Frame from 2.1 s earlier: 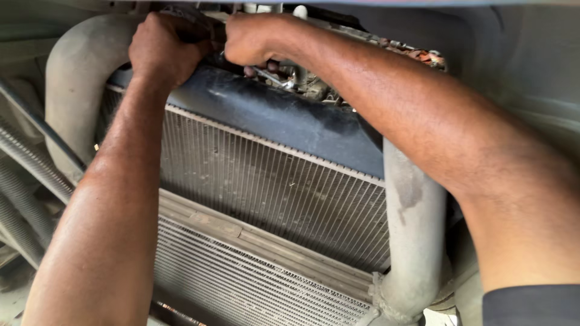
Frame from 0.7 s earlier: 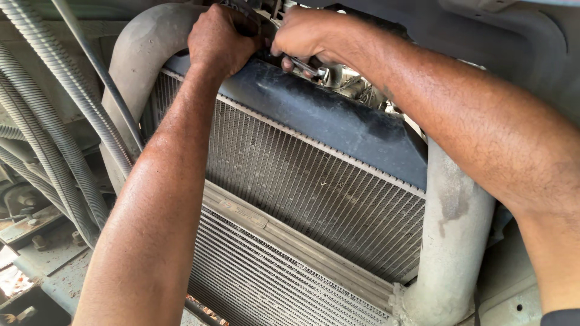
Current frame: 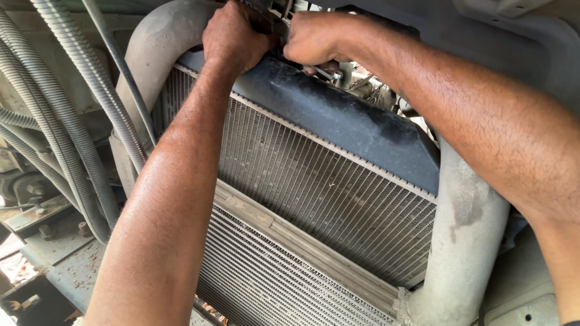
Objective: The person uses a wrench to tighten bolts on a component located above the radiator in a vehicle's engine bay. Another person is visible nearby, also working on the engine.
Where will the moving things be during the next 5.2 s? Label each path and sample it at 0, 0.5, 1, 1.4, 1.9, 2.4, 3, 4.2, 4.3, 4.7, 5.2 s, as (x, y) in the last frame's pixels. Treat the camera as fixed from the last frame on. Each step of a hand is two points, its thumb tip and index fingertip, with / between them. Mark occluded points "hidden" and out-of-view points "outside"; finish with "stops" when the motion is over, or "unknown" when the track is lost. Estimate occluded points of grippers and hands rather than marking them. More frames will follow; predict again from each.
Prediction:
silver offset ring wrench: (315, 68) (325, 62) (308, 59) (310, 48) (335, 71) (328, 68) (309, 61) (305, 53) (306, 53) (323, 68) (321, 68)
left hand: (276, 41)/(268, 27) (278, 40)/(257, 25) (279, 47)/(264, 31) (270, 35)/(255, 30) (257, 38)/(253, 33) (277, 45)/(258, 28) (279, 46)/(265, 36) (274, 48)/(261, 37) stops
right hand: (294, 54)/(304, 67) (301, 57)/(314, 66) (326, 61)/(317, 59) (309, 57)/(313, 50) (306, 64)/(309, 66) (298, 61)/(308, 67) (318, 68)/(313, 64) (309, 62)/(301, 59) (309, 61)/(300, 58) (302, 60)/(313, 71) (297, 62)/(302, 63)

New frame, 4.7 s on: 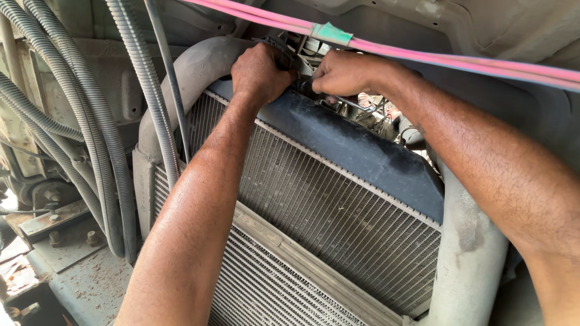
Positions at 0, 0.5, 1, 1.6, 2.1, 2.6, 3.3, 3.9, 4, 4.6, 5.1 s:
silver offset ring wrench: (337, 97) (335, 97) (335, 98) (338, 94) (341, 96) (344, 97) (341, 97) (336, 97) (336, 97) (331, 98) (324, 92)
left hand: (295, 76)/(285, 67) (293, 75)/(286, 66) (292, 75)/(286, 64) (294, 74)/(284, 64) (290, 64)/(281, 61) (279, 72)/(281, 62) (296, 76)/(289, 64) stops
right hand: (319, 89)/(328, 99) (315, 90)/(318, 92) (319, 86)/(318, 89) (318, 91)/(321, 95) (339, 92)/(330, 89) (326, 85)/(327, 82) (320, 89)/(313, 85) (322, 89)/(326, 92) (322, 88)/(325, 96) (307, 87)/(315, 95) (325, 97)/(331, 95)

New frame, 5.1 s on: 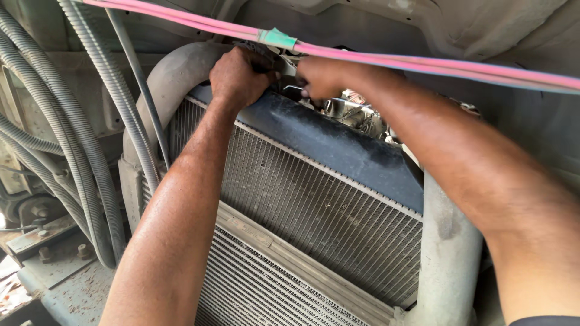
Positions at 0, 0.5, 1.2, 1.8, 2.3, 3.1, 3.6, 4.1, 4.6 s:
silver offset ring wrench: (306, 91) (302, 83) (295, 70) (296, 75) (303, 57) (291, 101) outside outside outside
left hand: (275, 77)/(269, 67) (256, 68)/(255, 64) (260, 72)/(263, 64) (257, 74)/(262, 65) (263, 71)/(261, 62) (251, 80)/(242, 68) (298, 176)/(278, 144) outside/(467, 270) outside
right hand: (308, 96)/(314, 94) (321, 78)/(318, 76) (282, 93)/(291, 79) (298, 94)/(297, 90) (289, 74)/(294, 75) (282, 90)/(274, 132) (407, 300)/outside outside outside

